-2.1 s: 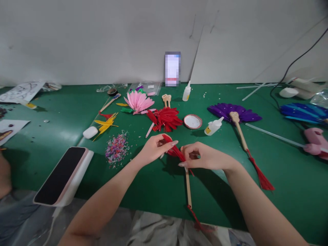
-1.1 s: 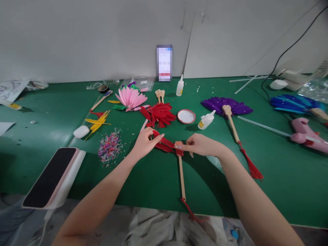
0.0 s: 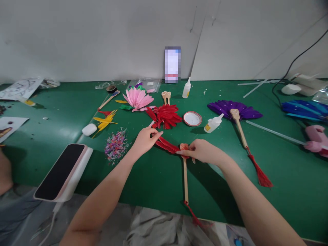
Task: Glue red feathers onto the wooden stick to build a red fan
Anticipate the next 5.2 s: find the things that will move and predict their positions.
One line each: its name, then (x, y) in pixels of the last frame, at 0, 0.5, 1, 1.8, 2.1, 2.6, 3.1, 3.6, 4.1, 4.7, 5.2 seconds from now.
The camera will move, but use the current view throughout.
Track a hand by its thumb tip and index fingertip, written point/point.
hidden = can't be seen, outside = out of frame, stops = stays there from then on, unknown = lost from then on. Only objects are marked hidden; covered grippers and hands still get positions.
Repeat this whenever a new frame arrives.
wooden fan stick with red feathers and tassel: (185, 166) (185, 166) (187, 169) (244, 185) (243, 190) (242, 185) (253, 191) (251, 191) (249, 191) (218, 183) (194, 170)
left hand: (162, 133)/(159, 139) (156, 128)/(157, 136) (157, 127)/(158, 131) (212, 176)/(217, 160) (184, 149)/(180, 134) (139, 153)/(134, 138) (225, 186)/(233, 170) (208, 151)/(207, 138) (190, 139)/(187, 126) (144, 159)/(142, 143) (140, 142)/(140, 130)
right hand: (177, 153)/(194, 161) (179, 152)/(195, 161) (179, 163)/(196, 174) (235, 174)/(240, 189) (234, 176)/(239, 191) (238, 173)/(237, 187) (249, 180)/(244, 191) (244, 181)/(247, 193) (245, 182)/(247, 196) (211, 175)/(218, 189) (189, 159)/(198, 175)

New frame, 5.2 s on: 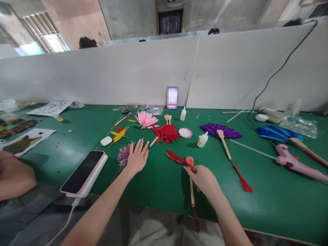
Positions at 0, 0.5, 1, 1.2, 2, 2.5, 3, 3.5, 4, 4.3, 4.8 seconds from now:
wooden fan stick with red feathers and tassel: (191, 176) (188, 174) (185, 173) (181, 171) stops
red feather: hidden hidden hidden hidden hidden (155, 136) (155, 128) (158, 125) (155, 126) (156, 125) (154, 130)
red feather: hidden hidden hidden hidden hidden hidden hidden hidden (160, 120) (162, 116) (176, 112)
left hand: (147, 151)/(148, 143) (147, 145)/(145, 138) (133, 141)/(136, 136) (132, 140)/(134, 137) (155, 133)/(156, 126) (152, 136)/(154, 135) (155, 130)/(156, 128) (158, 128)/(160, 131) (155, 128)/(154, 133) (155, 129)/(154, 133) (159, 135)/(156, 140)
right hand: (186, 167)/(193, 179) (182, 163)/(191, 176) (178, 164)/(188, 173) (178, 163)/(185, 171) (179, 144)/(180, 147) (184, 142)/(183, 144) (184, 142)/(183, 144) (170, 132)/(173, 125) (158, 126)/(157, 118) (163, 118)/(157, 117) (170, 116)/(167, 120)

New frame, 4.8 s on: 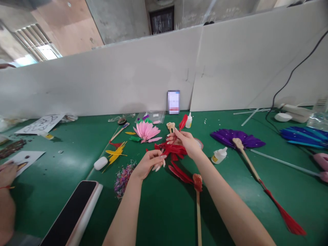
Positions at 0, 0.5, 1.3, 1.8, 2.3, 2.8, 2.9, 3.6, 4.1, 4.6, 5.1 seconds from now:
red feather: (158, 150) (155, 152) (152, 149) stops
red feather: (183, 123) (170, 142) hidden hidden hidden hidden hidden hidden hidden hidden hidden
left hand: (165, 158)/(161, 163) (161, 158)/(157, 162) (154, 145)/(158, 149) (156, 144)/(157, 149) (157, 144)/(157, 152) (158, 145)/(159, 149) (158, 145)/(159, 149) (155, 142)/(156, 154) (155, 143)/(156, 152) (156, 143)/(158, 150) (159, 145)/(159, 147)
right hand: (175, 129)/(172, 134) (173, 135)/(173, 138) (163, 143)/(164, 149) (165, 140)/(167, 147) (164, 139)/(166, 144) (167, 136)/(166, 142) (167, 136)/(166, 142) (165, 138)/(164, 142) (167, 137)/(165, 144) (165, 139)/(163, 141) (168, 136)/(166, 142)

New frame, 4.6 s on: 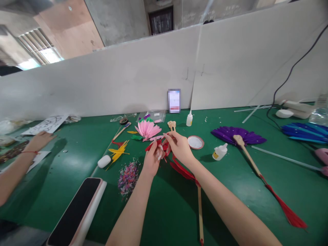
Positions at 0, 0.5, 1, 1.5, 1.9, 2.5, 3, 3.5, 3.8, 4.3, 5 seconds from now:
left hand: (157, 140)/(159, 147) (160, 142)/(161, 144) (158, 141)/(159, 147) (159, 141)/(160, 147) (161, 142)/(161, 149) (159, 141)/(159, 151) (159, 142)/(162, 149) (160, 143)/(166, 149) (157, 141)/(165, 151) (159, 143)/(166, 151) (159, 143)/(165, 154)

